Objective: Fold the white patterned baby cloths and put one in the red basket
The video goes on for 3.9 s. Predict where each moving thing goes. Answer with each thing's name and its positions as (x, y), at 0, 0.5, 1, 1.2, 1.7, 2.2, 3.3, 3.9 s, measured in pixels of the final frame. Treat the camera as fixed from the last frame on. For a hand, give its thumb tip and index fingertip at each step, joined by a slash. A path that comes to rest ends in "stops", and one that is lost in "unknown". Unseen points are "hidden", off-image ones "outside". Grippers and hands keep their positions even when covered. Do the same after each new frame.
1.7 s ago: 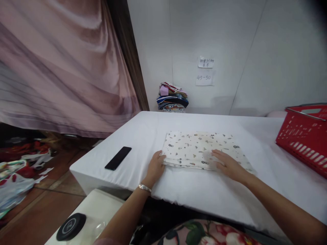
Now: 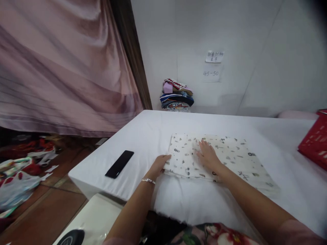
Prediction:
white patterned baby cloth: (217, 160) (228, 157) (235, 154) (237, 156) stops
left hand: (173, 155)/(172, 159) (201, 135)/(200, 135) (260, 157)/(255, 159) (248, 164)/(245, 159) (253, 178)/(247, 172) (242, 176)/(240, 171) (242, 179)/(243, 175) (243, 181)/(244, 178)
right hand: (196, 152)/(197, 144) (204, 149)/(202, 143) unknown

